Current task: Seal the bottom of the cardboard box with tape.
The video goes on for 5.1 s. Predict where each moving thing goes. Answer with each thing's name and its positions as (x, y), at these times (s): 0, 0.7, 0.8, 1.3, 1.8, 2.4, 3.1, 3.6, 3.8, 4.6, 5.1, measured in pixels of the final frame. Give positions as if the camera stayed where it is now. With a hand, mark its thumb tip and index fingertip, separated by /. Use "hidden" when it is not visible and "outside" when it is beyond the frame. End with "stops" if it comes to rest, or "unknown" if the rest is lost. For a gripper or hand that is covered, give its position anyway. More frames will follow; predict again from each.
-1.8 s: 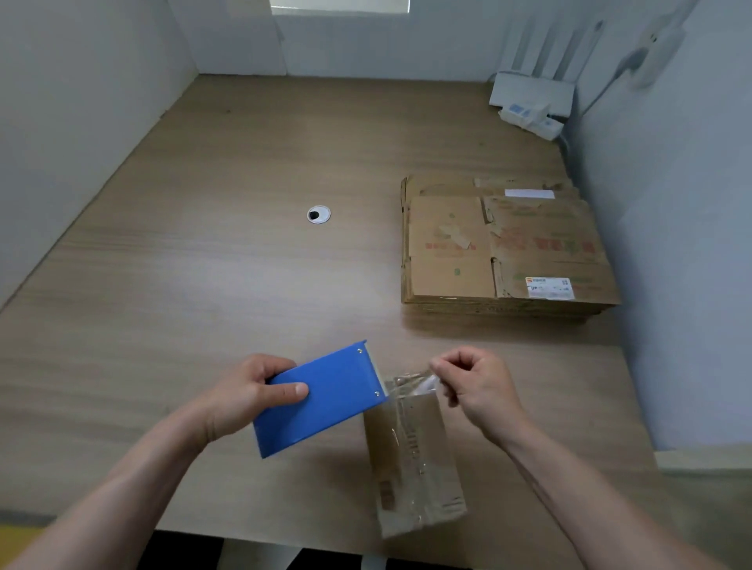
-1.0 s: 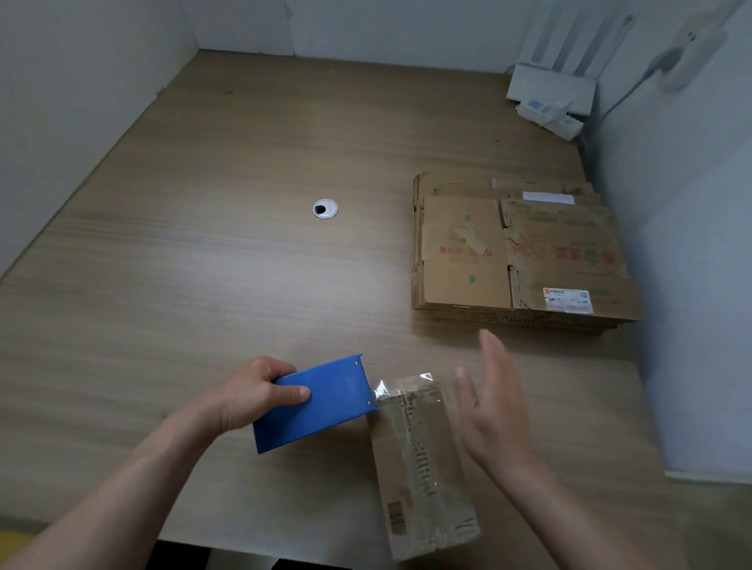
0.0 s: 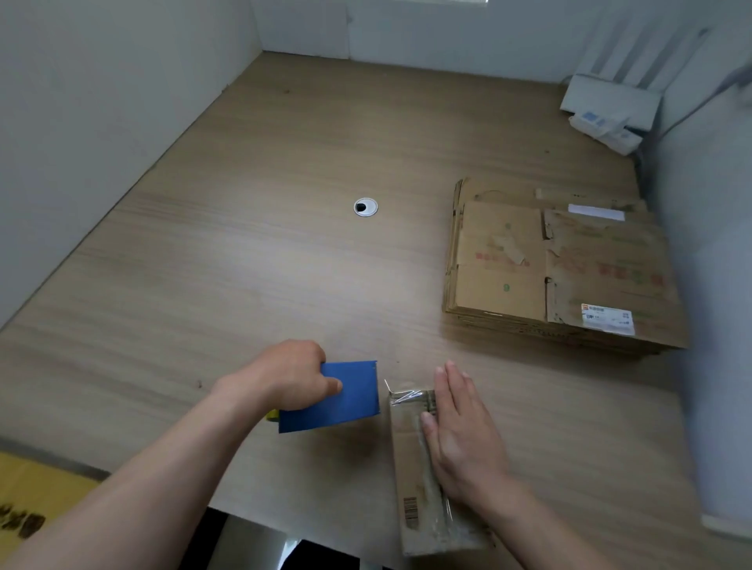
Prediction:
blue tape dispenser: (325, 397) (334, 379) (319, 370) (294, 375) (299, 382) (299, 382) (299, 382) (299, 382) (299, 382) (299, 382) (303, 372)
small narrow cardboard box: (435, 472) (434, 469) (433, 470) (426, 474) (428, 471) (432, 477) (433, 453) (449, 413) (443, 417) (440, 434) (436, 435)
left hand: (339, 378)/(320, 380) (342, 386)/(322, 382) (327, 381)/(306, 380) (343, 389)/(328, 357) (415, 405)/(382, 364) (424, 385)/(420, 398) (421, 514)/(416, 401) (408, 413)/(397, 381) (436, 419)/(419, 366) (433, 414)/(411, 365) (311, 397)/(291, 382)
right hand: (426, 414)/(441, 380) (426, 410)/(438, 367) (424, 410)/(437, 367) (423, 412)/(443, 368) (445, 407)/(468, 369) (442, 382)/(440, 403) (488, 392)/(489, 433) (505, 451)/(544, 455) (465, 442)/(489, 416) (445, 358)/(442, 373) (447, 348)/(458, 323)

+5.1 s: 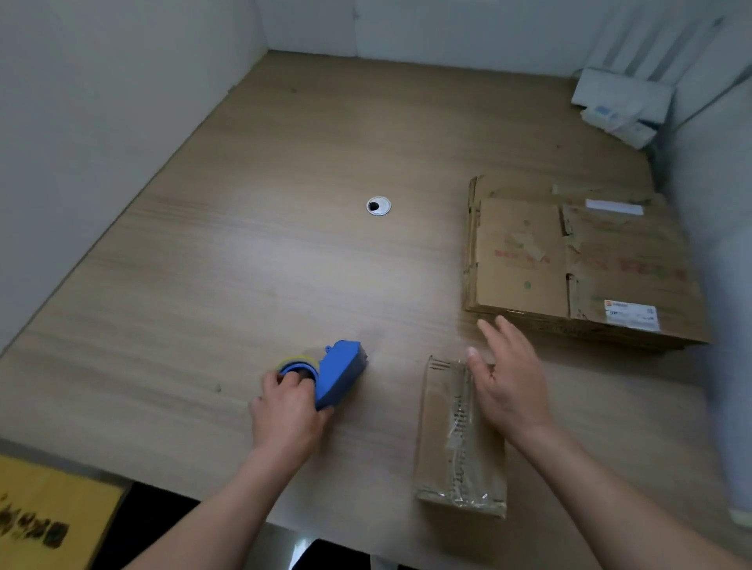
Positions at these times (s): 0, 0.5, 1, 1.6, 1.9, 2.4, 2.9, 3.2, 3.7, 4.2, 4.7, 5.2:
blue tape dispenser: (324, 374) (358, 337) (379, 323) (402, 330) (413, 331) (372, 337) (370, 341) (368, 344) (351, 336) (362, 347) (412, 352) (328, 362)
left hand: (334, 399)/(312, 384) (332, 370)/(333, 345) (348, 349)/(355, 324) (377, 351)/(380, 332) (385, 348)/(378, 336) (375, 321)/(333, 332) (381, 328)/(347, 339) (376, 330)/(346, 341) (353, 321)/(321, 334) (378, 331)/(339, 335) (422, 335)/(400, 333) (326, 403)/(311, 387)
right hand: (474, 347)/(482, 321) (418, 347)/(425, 303) (442, 348)/(427, 316) (467, 340)/(463, 317) (477, 327)/(474, 333) (510, 359)/(505, 370) (504, 365)/(535, 351) (445, 384)/(468, 338) (445, 394)/(467, 347) stops

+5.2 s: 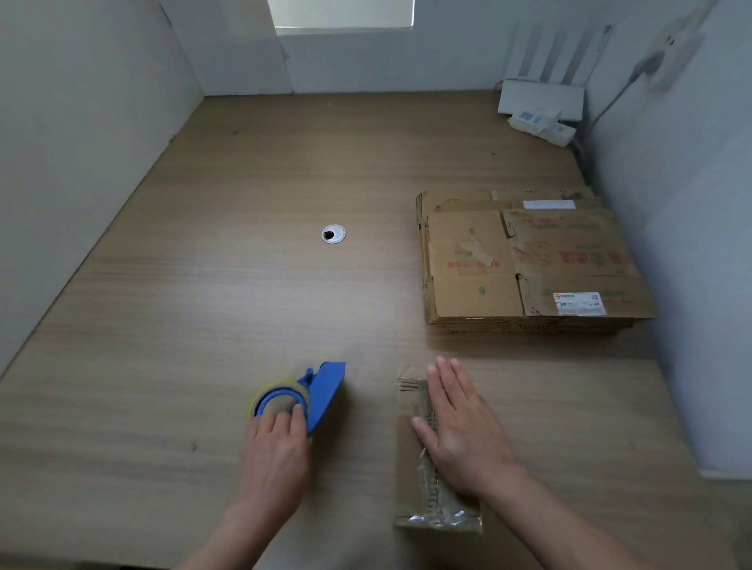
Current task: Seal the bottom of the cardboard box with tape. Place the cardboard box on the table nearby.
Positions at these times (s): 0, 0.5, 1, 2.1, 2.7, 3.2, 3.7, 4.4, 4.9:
blue tape dispenser: (302, 400) (291, 418) stops
small narrow cardboard box: (435, 454) (435, 457) (433, 457) (432, 449) (434, 447) (471, 405) (465, 442) (448, 442) (459, 443)
left hand: (304, 442)/(288, 428) (422, 389)/(420, 369) (411, 369)/(419, 382) (440, 528)/(412, 440) (436, 507)/(388, 425) (374, 378)/(412, 418) (491, 521)/(445, 424) (377, 411)/(375, 429) (433, 449)/(378, 397)
right hand: (415, 415)/(434, 363) (428, 408)/(433, 364) (447, 376)/(438, 367) (444, 498)/(457, 435) (439, 554)/(464, 446) (572, 389)/(514, 422) (477, 430)/(510, 385) (514, 450)/(531, 459) (522, 416)/(519, 430)

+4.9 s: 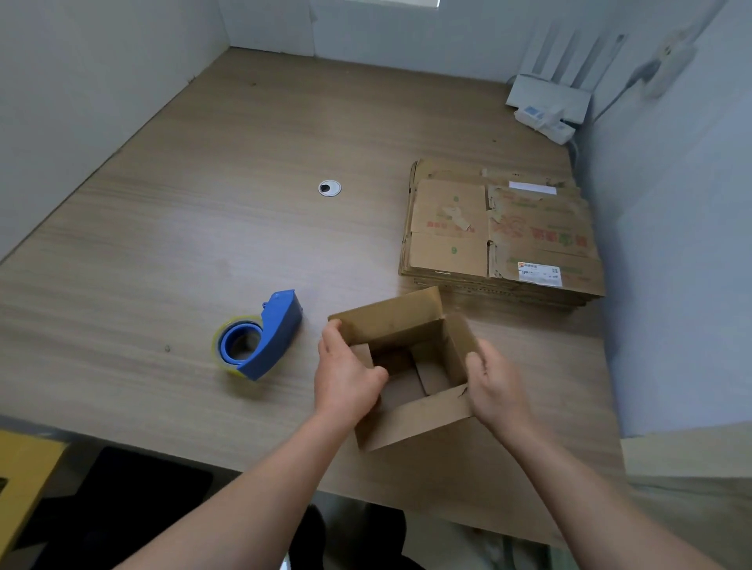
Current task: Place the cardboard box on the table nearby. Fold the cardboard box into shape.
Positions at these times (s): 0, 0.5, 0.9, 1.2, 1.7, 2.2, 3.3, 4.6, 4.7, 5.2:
small narrow cardboard box: (405, 370) (394, 367) (337, 386) outside hidden hidden outside outside outside hidden
left hand: (381, 370)/(340, 319) (343, 368)/(353, 371) (297, 380)/(319, 365) (33, 489)/(37, 434) unknown
right hand: (464, 351)/(459, 362) (429, 347)/(439, 328) (374, 385)/(392, 327) (178, 454)/(177, 363) unknown

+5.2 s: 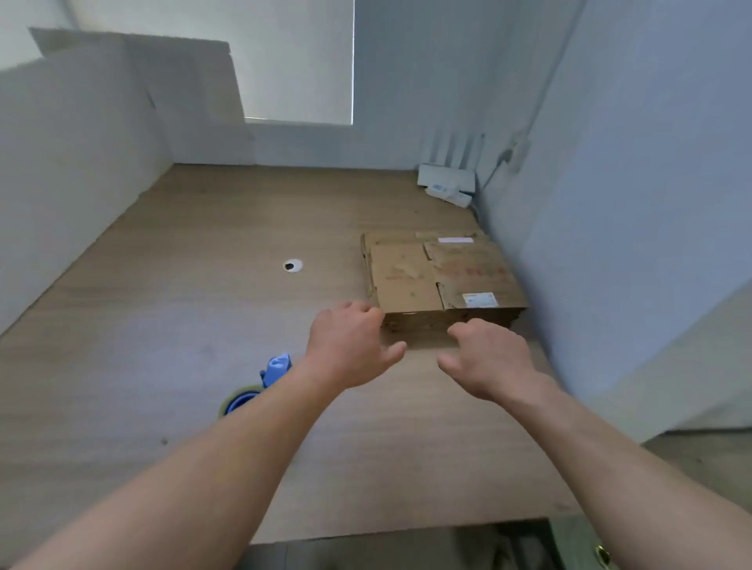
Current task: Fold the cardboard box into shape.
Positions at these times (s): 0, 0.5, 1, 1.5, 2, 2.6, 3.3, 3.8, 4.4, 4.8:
cardboard box with red and green print: (442, 276) (442, 276) (445, 277) (445, 280) (451, 306) (450, 387) (444, 383) (461, 398) (447, 403) (436, 410)
left hand: (403, 341)/(375, 324) (442, 314)/(413, 304) (437, 315)/(409, 294) (429, 309)/(407, 293) (384, 264)/(390, 263) (381, 362)/(378, 350) (382, 374)/(382, 350) (399, 361)/(393, 342) (418, 421)/(385, 327) (413, 388)/(385, 362)
right hand: (438, 351)/(448, 335) (465, 320)/(475, 314) (454, 315)/(458, 277) (474, 312)/(502, 286) (536, 251)/(533, 247) (497, 326)/(518, 338) (490, 371)/(490, 330) (509, 417)/(505, 331) (507, 350)/(512, 327) (450, 417)/(455, 371)

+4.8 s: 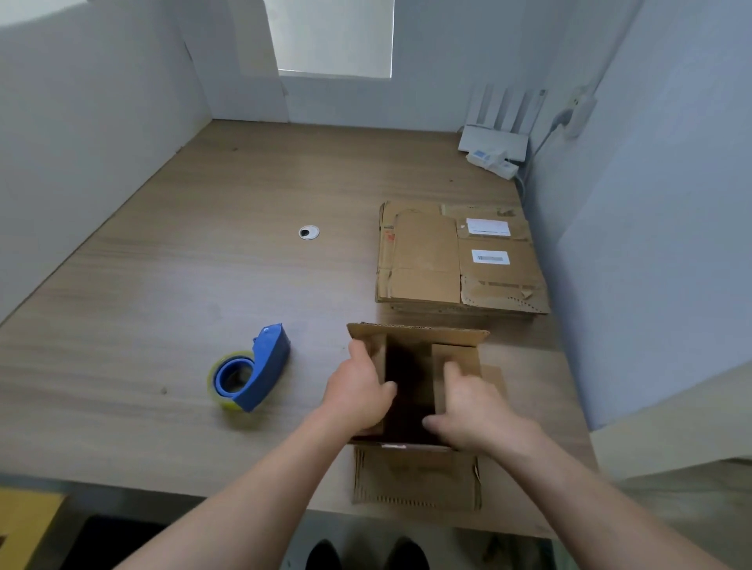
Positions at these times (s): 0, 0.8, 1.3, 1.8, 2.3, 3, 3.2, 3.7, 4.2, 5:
cardboard box with red and green print: (417, 405) (425, 398) (424, 402) (420, 338) (429, 311) (420, 398) (418, 406) (415, 396) (417, 381) (414, 388)
left hand: (391, 380)/(367, 348) (386, 405)/(353, 318) (378, 386)/(374, 374) (361, 347)/(350, 319) (364, 363)/(350, 312) (361, 434)/(349, 393) (361, 467)/(350, 406) (371, 438)/(368, 398) (379, 399)/(362, 380) (385, 420)/(373, 376)
right hand: (426, 416)/(444, 367) (429, 403)/(483, 326) (457, 359)/(466, 359) (467, 357)/(489, 312) (469, 365)/(505, 315) (468, 453)/(477, 413) (451, 485)/(470, 442) (448, 445)/(461, 433) (435, 414)/(446, 417) (456, 428)/(469, 382)

